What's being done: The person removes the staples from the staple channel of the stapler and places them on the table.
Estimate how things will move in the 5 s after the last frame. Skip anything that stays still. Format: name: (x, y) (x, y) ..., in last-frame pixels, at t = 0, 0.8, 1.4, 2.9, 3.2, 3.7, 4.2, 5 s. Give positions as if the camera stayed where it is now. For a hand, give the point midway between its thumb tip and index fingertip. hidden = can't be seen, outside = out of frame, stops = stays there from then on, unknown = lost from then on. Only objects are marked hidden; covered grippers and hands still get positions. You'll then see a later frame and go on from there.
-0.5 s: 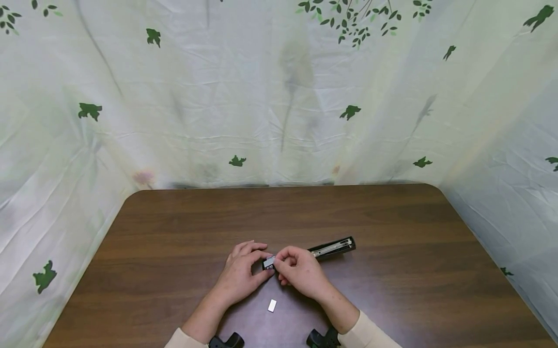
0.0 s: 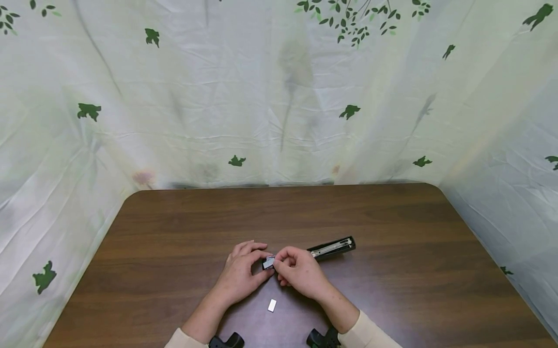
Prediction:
silver strip of staples: (271, 261) (271, 261) (271, 261) (280, 285) stops
right hand: (265, 265) (265, 265) (265, 266) (278, 281) stops

